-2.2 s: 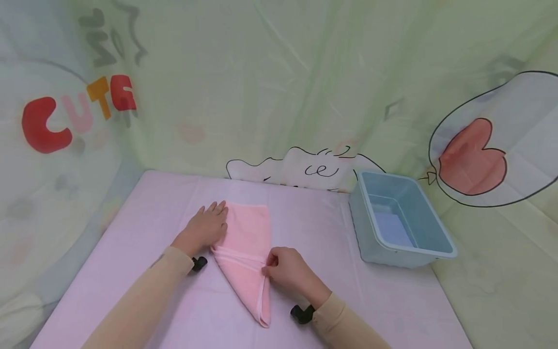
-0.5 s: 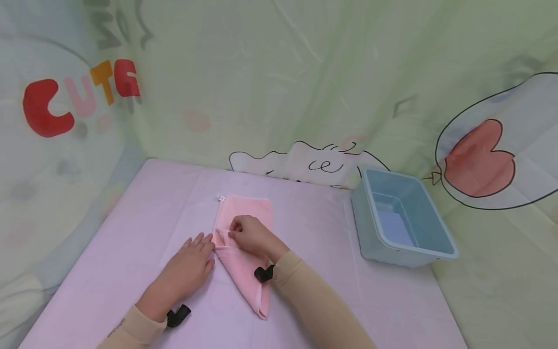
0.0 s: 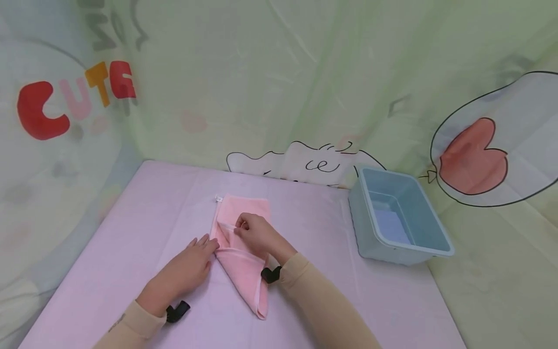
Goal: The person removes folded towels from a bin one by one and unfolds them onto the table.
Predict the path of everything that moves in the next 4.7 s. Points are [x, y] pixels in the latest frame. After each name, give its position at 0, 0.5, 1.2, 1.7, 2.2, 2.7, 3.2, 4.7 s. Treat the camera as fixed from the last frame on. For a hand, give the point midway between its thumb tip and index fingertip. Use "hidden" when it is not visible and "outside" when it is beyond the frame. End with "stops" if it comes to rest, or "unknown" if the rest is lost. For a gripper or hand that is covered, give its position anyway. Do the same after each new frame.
pink towel: [245, 249] [246, 249] [253, 255] [258, 258] [264, 260] [269, 260] stops
left hand: [227, 251] [227, 259] [224, 263] [223, 265] [223, 266] [221, 266] [222, 266] [253, 239]
right hand: [250, 230] [263, 228] [295, 234] [316, 246] [330, 255] [343, 260] [346, 268] [310, 243]

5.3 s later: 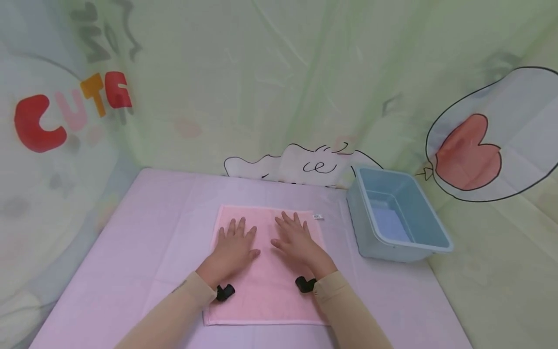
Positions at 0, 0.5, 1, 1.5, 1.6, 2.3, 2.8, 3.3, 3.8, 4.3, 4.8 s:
right hand: [287, 229] [282, 235] [286, 232] [294, 227] [294, 226] [305, 224] [307, 232] [302, 266] [298, 280] [300, 289] [301, 294]

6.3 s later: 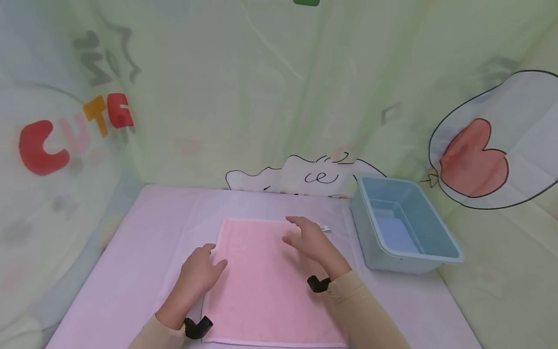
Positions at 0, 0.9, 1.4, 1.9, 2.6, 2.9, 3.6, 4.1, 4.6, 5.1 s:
pink towel: [274, 281] [274, 281] [271, 280] [272, 280] [272, 280] [272, 280] [270, 280] [262, 281] [246, 279] [226, 280]
left hand: [232, 253] [232, 263] [232, 260] [233, 257] [235, 253] [239, 251] [230, 261] [220, 263] [201, 260] [178, 261]
right hand: [298, 228] [288, 222] [288, 225] [287, 223] [287, 221] [288, 221] [288, 220] [280, 221] [265, 220] [247, 220]

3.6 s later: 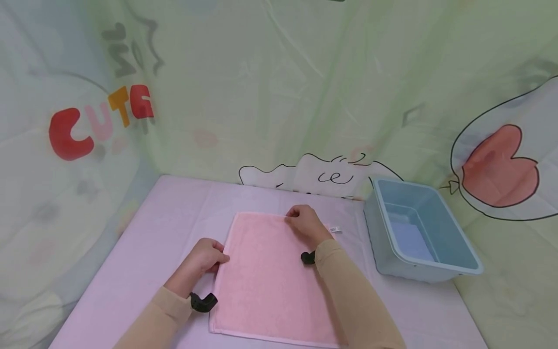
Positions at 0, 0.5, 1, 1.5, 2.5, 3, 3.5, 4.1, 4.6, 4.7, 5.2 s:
pink towel: [279, 277] [271, 278] [255, 275] [235, 274] [198, 271] [188, 271] [180, 271] [171, 269] stops
left hand: [240, 256] [230, 256] [212, 253] [190, 252] [153, 252] unknown
right hand: [299, 219] [291, 219] [276, 217] [258, 216] [230, 213] [226, 213] [223, 214] [217, 210] [216, 220] [214, 224] [211, 230]

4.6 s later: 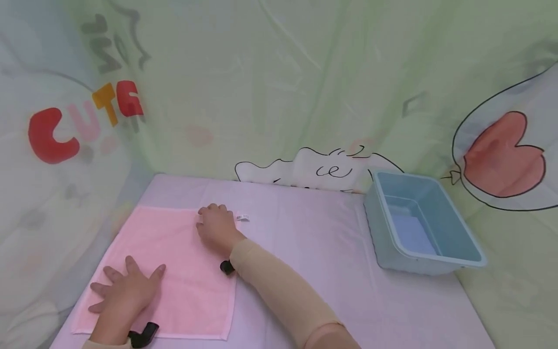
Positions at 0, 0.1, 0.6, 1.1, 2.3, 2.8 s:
left hand: [159, 259] [160, 261] [160, 262] [174, 234] [180, 216] [181, 217]
right hand: [212, 218] [210, 223] [207, 229] [207, 230] [213, 233] [218, 225]

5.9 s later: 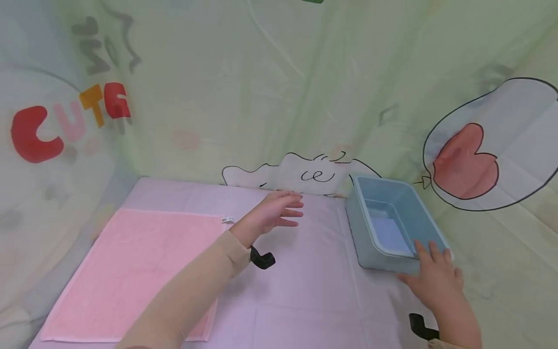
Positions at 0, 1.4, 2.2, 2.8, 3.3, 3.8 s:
light blue plastic bin: [397, 224] [391, 229] [380, 246] [370, 258] [365, 264] [363, 265]
folded blue towel: [389, 236] [384, 242] [373, 260] [360, 273] [352, 280] [352, 280]
left hand: [314, 197] [357, 202] [362, 209] [371, 217] [381, 220] [380, 226]
right hand: [418, 255] [425, 271] [418, 291] [407, 310] [401, 319] [401, 321]

